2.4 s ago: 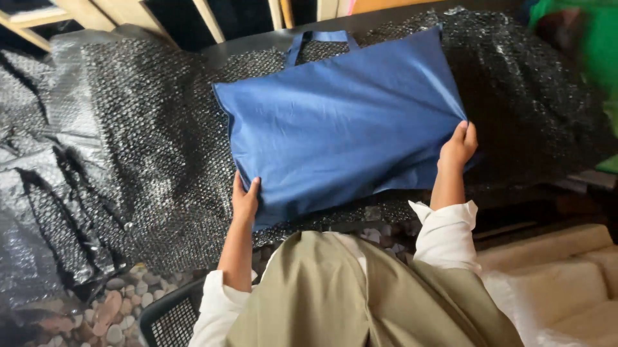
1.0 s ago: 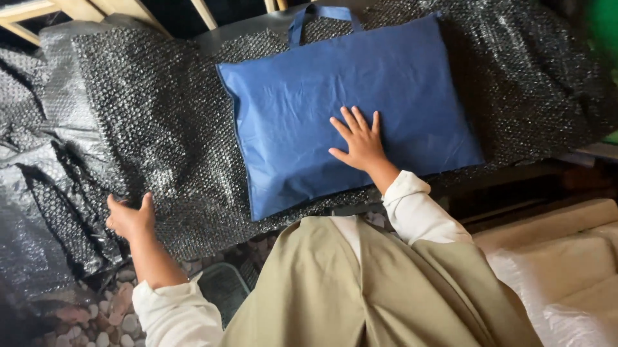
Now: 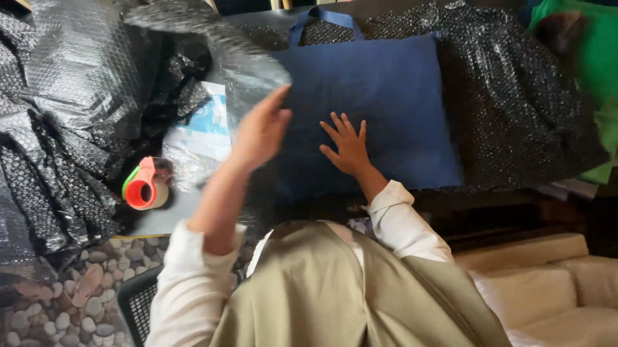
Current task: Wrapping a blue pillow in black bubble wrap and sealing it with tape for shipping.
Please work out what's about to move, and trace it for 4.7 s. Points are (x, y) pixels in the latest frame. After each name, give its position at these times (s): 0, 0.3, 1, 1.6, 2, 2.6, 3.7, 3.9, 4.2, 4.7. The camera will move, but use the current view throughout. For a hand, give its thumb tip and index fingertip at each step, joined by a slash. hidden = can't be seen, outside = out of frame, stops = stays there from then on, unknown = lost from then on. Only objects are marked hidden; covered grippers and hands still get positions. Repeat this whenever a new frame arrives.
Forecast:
blue pillow in fabric bag with handles: (357, 116) (357, 116) (357, 116) (357, 116) (357, 116) (357, 116) (431, 88) (438, 84) (438, 79) (419, 77)
black bubble wrap sheet: (241, 82) (297, 102) (310, 110) (313, 110) (310, 106) (311, 103) (336, 95) (343, 88) stops
left hand: (286, 113)/(288, 88) (357, 123)/(352, 103) (319, 147)/(302, 116) (321, 174)/(295, 138) (322, 173)/(295, 137) (323, 171)/(296, 137) (343, 182)/(338, 138) (364, 174)/(351, 135) (384, 158)/(396, 125) (372, 149)/(377, 120)
right hand: (320, 144)/(322, 120) (364, 108)/(353, 99) (354, 120)/(351, 108) (311, 82)/(310, 55) (310, 75)/(315, 54) (325, 169)/(328, 129) (431, 126)/(440, 116) (438, 119)/(440, 116) (440, 119)/(443, 116) (440, 121)/(438, 117)

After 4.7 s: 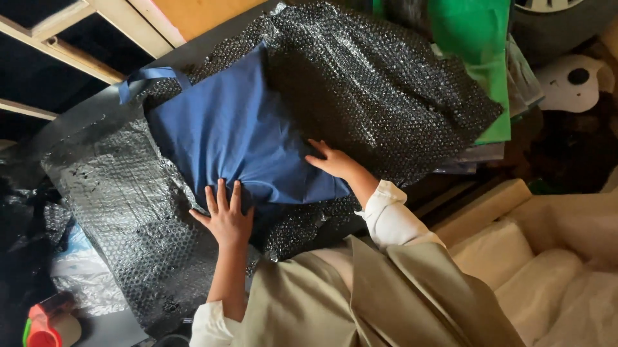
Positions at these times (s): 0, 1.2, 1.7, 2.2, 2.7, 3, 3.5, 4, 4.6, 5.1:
blue pillow in fabric bag with handles: (237, 143) (241, 157) (241, 157) hidden hidden hidden hidden hidden hidden hidden
black bubble wrap sheet: (130, 212) (334, 113) (215, 162) (190, 196) (169, 210) (178, 197) (189, 191) (185, 184) (180, 176) (169, 174)
left hand: (253, 206)/(238, 181) (234, 204)/(210, 190) (166, 206)/(183, 189) (180, 198)/(176, 196) (175, 219)/(157, 206) (189, 219)/(180, 198) (191, 216)/(181, 194) (188, 220)/(170, 196) (185, 219)/(139, 193) (181, 213)/(137, 189)
right hand: (304, 155)/(311, 142) (420, 88)/(441, 84) (227, 228)/(216, 209) (197, 263)/(189, 238) (198, 270)/(182, 234) (205, 295)/(184, 270) (223, 271)/(214, 258) (236, 247)/(230, 240) (233, 43)/(242, 33) (220, 40)/(227, 37)

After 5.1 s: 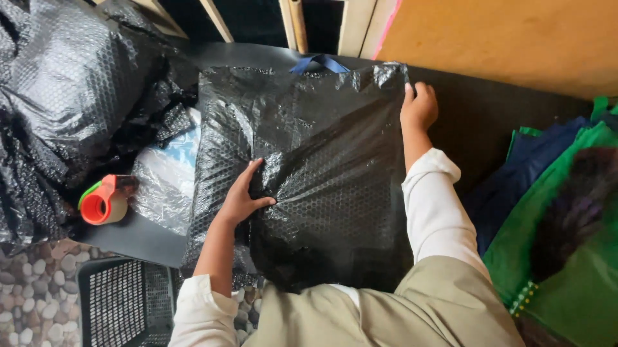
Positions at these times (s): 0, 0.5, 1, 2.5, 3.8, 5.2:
black bubble wrap sheet: (304, 173) (295, 181) (255, 203) (227, 224) (243, 227) (235, 224)
orange tape dispenser with tape roll: (105, 201) (105, 201) (105, 201) (105, 201) (105, 201) (123, 205)
left hand: (278, 203)/(261, 158) (275, 201)/(261, 161) (253, 187)/(245, 164) (243, 229)/(251, 199) (252, 224)/(247, 196) (133, 221)/(99, 207)
right hand: (409, 85)/(415, 85) (284, 222)/(285, 165) (266, 227)/(273, 162) (268, 180)/(269, 165) (257, 240)/(252, 186) (256, 234)/(245, 203)

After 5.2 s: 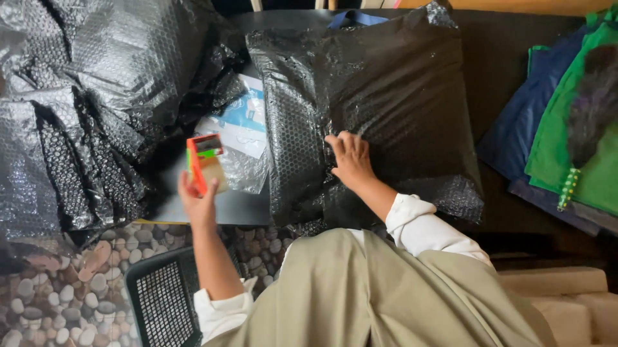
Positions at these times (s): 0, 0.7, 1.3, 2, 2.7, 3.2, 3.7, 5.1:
black bubble wrap sheet: (362, 120) (383, 119) stops
orange tape dispenser with tape roll: (206, 166) (356, 123) (363, 128) (374, 146) (344, 179) (339, 189) (339, 192) (318, 239)
left hand: (218, 180)/(184, 172) (353, 137)/(342, 122) (360, 144)/(349, 132) (371, 175)/(365, 166) (335, 197)/(335, 197) (341, 216)/(326, 210) (328, 221)/(318, 215) (312, 271)/(309, 257)
right hand: (335, 171)/(327, 138) (330, 181)/(329, 178) (374, 114)/(376, 98) (387, 123)/(391, 124) (355, 167)/(369, 166) (362, 178)/(370, 180) (374, 170)/(384, 174) (339, 199)/(345, 198)

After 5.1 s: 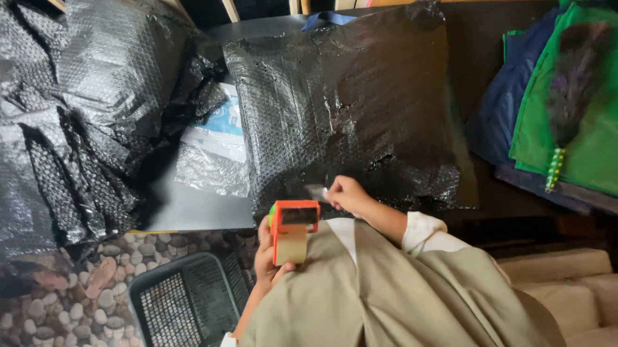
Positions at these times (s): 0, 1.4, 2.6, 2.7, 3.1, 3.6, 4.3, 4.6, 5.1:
black bubble wrap sheet: (348, 116) (343, 109) (341, 106) (341, 105) (338, 106) (342, 106) (347, 102) stops
orange tape dispenser with tape roll: (293, 231) (187, 213) stops
strip of clear tape: (318, 193) (354, 128) (297, 104) (299, 107) (299, 107) (298, 109) hidden hidden hidden
left hand: (290, 263)/(289, 251) (308, 127)/(311, 126) (303, 124)/(286, 112) (304, 125)/(288, 116) (307, 127)/(289, 110) (305, 125)/(285, 110) (293, 121)/(291, 105) (312, 125)/(300, 101) (305, 125)/(290, 104)
right hand: (323, 195)/(328, 194) (349, 114)/(346, 122) (301, 106)/(311, 104) (302, 109)/(312, 106) (299, 111)/(311, 107) (295, 131)/(299, 108) (293, 144)/(298, 108) (297, 145)/(296, 109) (300, 139)/(306, 99)

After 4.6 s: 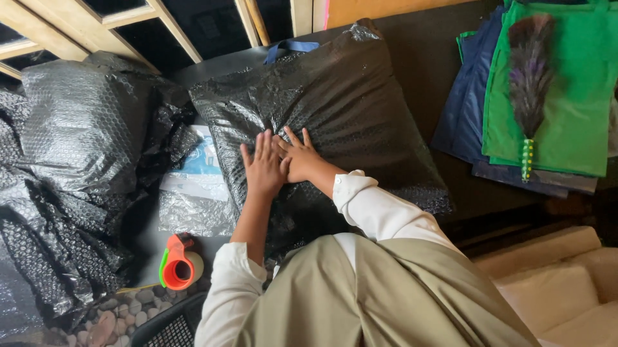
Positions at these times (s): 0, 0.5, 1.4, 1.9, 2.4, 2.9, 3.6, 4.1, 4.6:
black bubble wrap sheet: (319, 130) (319, 130) (335, 134) (353, 128) (348, 130) (347, 132) (359, 128) (356, 129) (354, 134)
left hand: (288, 157)/(273, 137) (281, 159)/(264, 140) (267, 186)/(246, 179) (268, 198)/(254, 190) (214, 245)/(204, 241) (235, 243)/(231, 234) (343, 210)/(350, 188) (358, 222)/(346, 181) (345, 207)/(344, 188)
right hand: (277, 180)/(271, 145) (279, 175)/(278, 134) (422, 127)/(437, 123) (414, 134)/(434, 106) (347, 160)/(347, 135) (339, 187)/(341, 182) (384, 188)/(381, 177) (379, 209)/(376, 175) (389, 223)/(373, 184)

